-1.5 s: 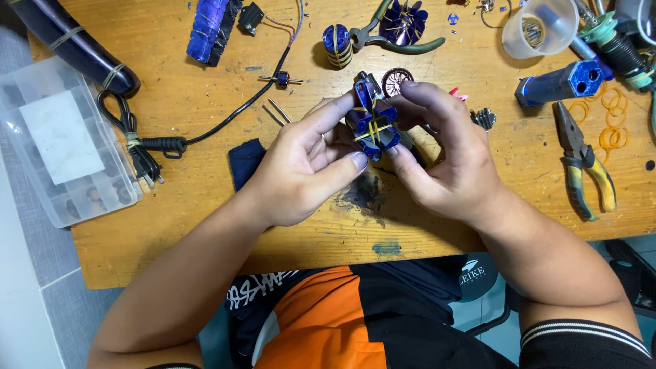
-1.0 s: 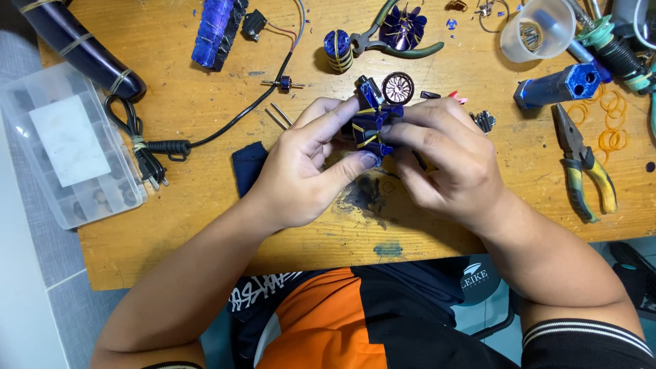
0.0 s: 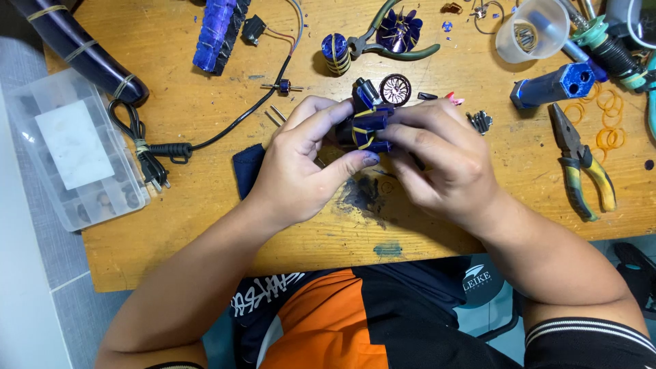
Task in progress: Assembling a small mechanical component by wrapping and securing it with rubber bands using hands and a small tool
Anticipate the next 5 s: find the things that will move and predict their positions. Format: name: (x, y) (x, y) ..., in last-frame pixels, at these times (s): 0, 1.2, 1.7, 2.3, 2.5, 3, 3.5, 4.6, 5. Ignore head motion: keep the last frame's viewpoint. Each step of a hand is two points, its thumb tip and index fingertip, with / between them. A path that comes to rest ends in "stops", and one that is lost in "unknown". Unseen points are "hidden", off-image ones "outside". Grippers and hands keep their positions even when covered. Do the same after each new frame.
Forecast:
dark blue mechanical assembly with yellow bands: (367, 131) (372, 156) (368, 149) (372, 154) (375, 161) (365, 163) (364, 162) (363, 139) (372, 145)
yellow rubber band: hidden (589, 100) (632, 96) (508, 104) (466, 136) (392, 113) (385, 116) (405, 124) (389, 144)
left hand: (369, 156)/(356, 104) (376, 177)/(375, 132) (376, 169)/(380, 123) (379, 172)/(381, 130) (380, 183)/(385, 140) (364, 182)/(378, 135) (369, 178)/(383, 139) (371, 165)/(362, 94) (371, 168)/(376, 119)
right hand: (388, 145)/(381, 129) (587, 107)/(590, 118) (629, 78)/(631, 83) (524, 108)/(528, 105) (469, 142)/(487, 137) (384, 131)/(399, 78) (398, 129)/(415, 89) (393, 170)/(426, 65) (381, 180)/(397, 93)

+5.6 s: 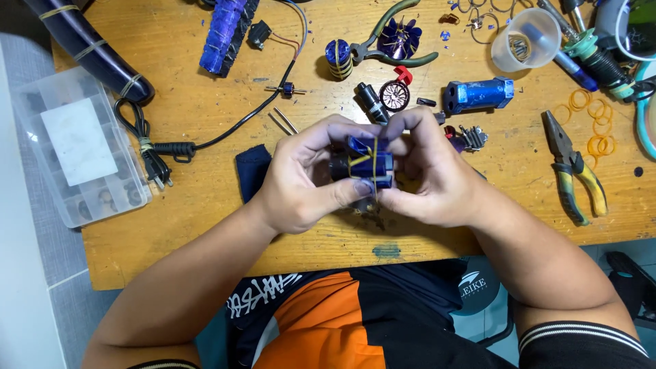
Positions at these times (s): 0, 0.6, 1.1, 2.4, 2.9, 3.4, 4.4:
dark blue mechanical assembly with yellow bands: (364, 164) (347, 142) (361, 163) (369, 149) (365, 149) (368, 149) (339, 121)
yellow rubber band: (375, 166) (365, 151) (395, 153) (390, 164) (390, 146) (385, 147) (354, 139)
left hand: (367, 186)/(370, 138) (354, 156)/(349, 126) (369, 184)/(369, 137) (368, 162)/(366, 126) (371, 169)/(368, 120) (375, 174)/(375, 126) (342, 144)/(337, 110)
right hand: (377, 191)/(390, 144) (377, 183)/(373, 175) (413, 153)/(395, 153) (387, 172)/(386, 149) (381, 180)/(393, 112) (380, 179)/(382, 121) (377, 169)/(367, 164)

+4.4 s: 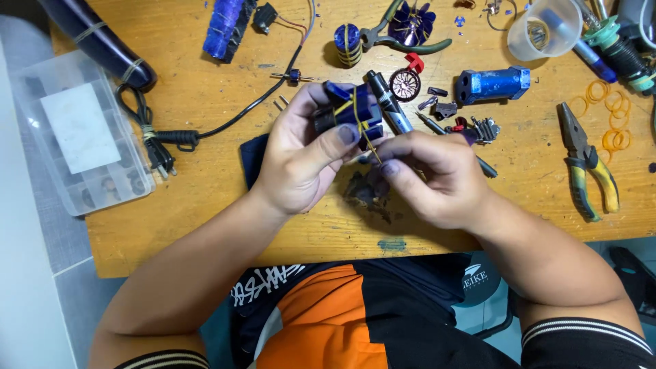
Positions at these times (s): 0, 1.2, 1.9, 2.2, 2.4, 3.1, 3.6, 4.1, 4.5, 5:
dark blue mechanical assembly with yellow bands: (351, 113) (375, 105) (377, 110) (373, 113) (366, 108) (362, 111) (381, 143) (387, 147) (382, 131) (374, 110)
yellow rubber band: (365, 131) (381, 114) (386, 119) (380, 126) (370, 130) (365, 131) (384, 136) (397, 143) (395, 127) (397, 117)
left hand: (354, 137)/(349, 101) (373, 113)/(374, 89) (360, 109)/(360, 107) (352, 105)/(357, 111) (345, 101)/(354, 110) (338, 90)/(345, 119) (360, 115)/(383, 131) (375, 144)/(379, 130) (380, 138)/(369, 119) (372, 124)/(354, 102)
right hand: (388, 163)/(377, 157) (389, 142)/(386, 156) (392, 139)/(390, 155) (388, 142)/(382, 156) (375, 156)/(370, 165) (391, 143)/(389, 161) (405, 136)/(417, 82) (436, 122)/(442, 76) (430, 129)/(460, 120) (411, 147)/(442, 161)

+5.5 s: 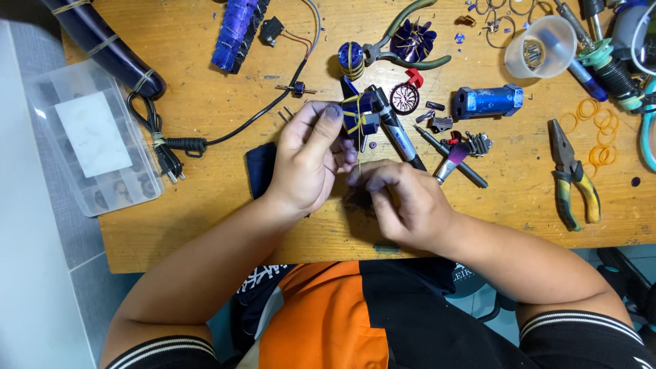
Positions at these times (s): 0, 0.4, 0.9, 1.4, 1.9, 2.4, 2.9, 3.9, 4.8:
dark blue mechanical assembly with yellow bands: (357, 115) (355, 114) (348, 117) (354, 122) (353, 142) (367, 166) (375, 149) (384, 146) (386, 147)
yellow rubber band: (359, 141) (352, 139) (347, 129) (353, 151) (356, 170) (389, 174) (400, 139) stops
left hand: (334, 109)/(342, 115) (333, 111)/(347, 108) (321, 102)/(331, 116) (331, 109)/(338, 123) (326, 122)/(348, 111) (337, 148)/(369, 145) (352, 152)/(364, 123) (373, 160)/(370, 127) (372, 159)/(368, 131)
right hand: (368, 182)/(367, 189) (364, 191)/(344, 190) (372, 198)/(352, 182) (343, 218)/(352, 199) (371, 209)/(381, 201) (427, 169)/(427, 192) (493, 174)/(396, 123) (404, 165)/(392, 112) (410, 179)/(393, 119)

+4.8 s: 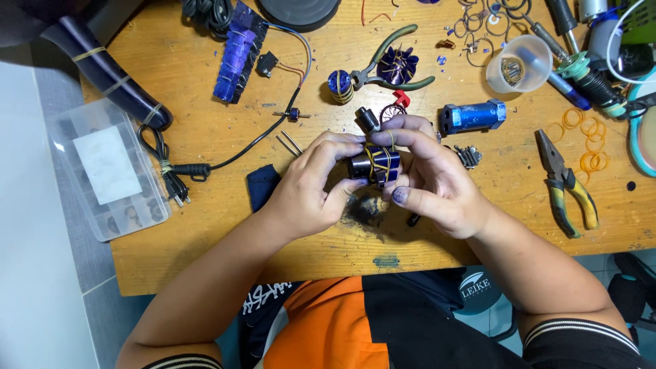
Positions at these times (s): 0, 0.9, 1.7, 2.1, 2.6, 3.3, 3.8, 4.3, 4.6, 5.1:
dark blue mechanical assembly with yellow bands: (375, 165) (372, 162) (373, 163) (377, 164) (375, 158) (370, 153) (368, 154) (366, 164) stops
yellow rubber band: (390, 154) (387, 155) (387, 154) (391, 157) (383, 151) (378, 145) (373, 147) (369, 159) stops
left hand: (363, 177)/(357, 152) (360, 175)/(357, 150) (367, 179)/(355, 156) (369, 180)/(358, 161) (369, 179)/(352, 160) (370, 178)/(346, 152) (372, 179)/(345, 134) (373, 191)/(353, 154) stops
right hand: (399, 194)/(381, 140) (391, 166)/(377, 137) (395, 177)/(373, 141) (399, 175)/(382, 146) (392, 175)/(408, 150) (399, 169)/(427, 146) (388, 169)/(416, 149) (381, 176)/(391, 167) stops

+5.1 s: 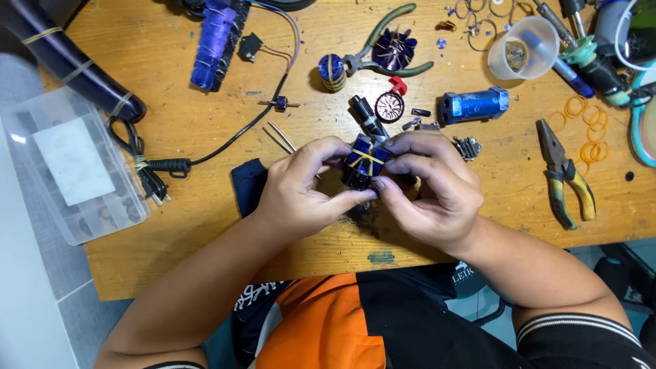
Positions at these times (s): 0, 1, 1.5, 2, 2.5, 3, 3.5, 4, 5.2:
dark blue mechanical assembly with yellow bands: (366, 161) (362, 167) (364, 177) (358, 163) (355, 152) (348, 169) (354, 169) (351, 180) (347, 168)
yellow rubber band: (367, 157) (348, 166) (347, 176) (340, 162) (338, 152) (334, 165) (347, 162) (345, 170) (345, 167)
yellow rubber band: hidden hidden hidden hidden (596, 143) (396, 125) (377, 144) (368, 158) (360, 166)
left hand: (367, 191)/(346, 148) (361, 194)/(356, 140) (358, 203)/(362, 151) (356, 191)/(355, 141) (354, 176)/(350, 130) (346, 197)/(358, 149) (356, 191)/(364, 151) (352, 191)/(367, 166) (361, 190)/(366, 140)
right hand: (379, 173)/(390, 167) (616, 164)/(623, 140) (607, 149)/(606, 140) (599, 147)/(600, 145) (607, 142)/(611, 140) (406, 120)/(414, 86) (396, 147)/(412, 121) (401, 161)/(399, 113) (366, 192)/(369, 150)

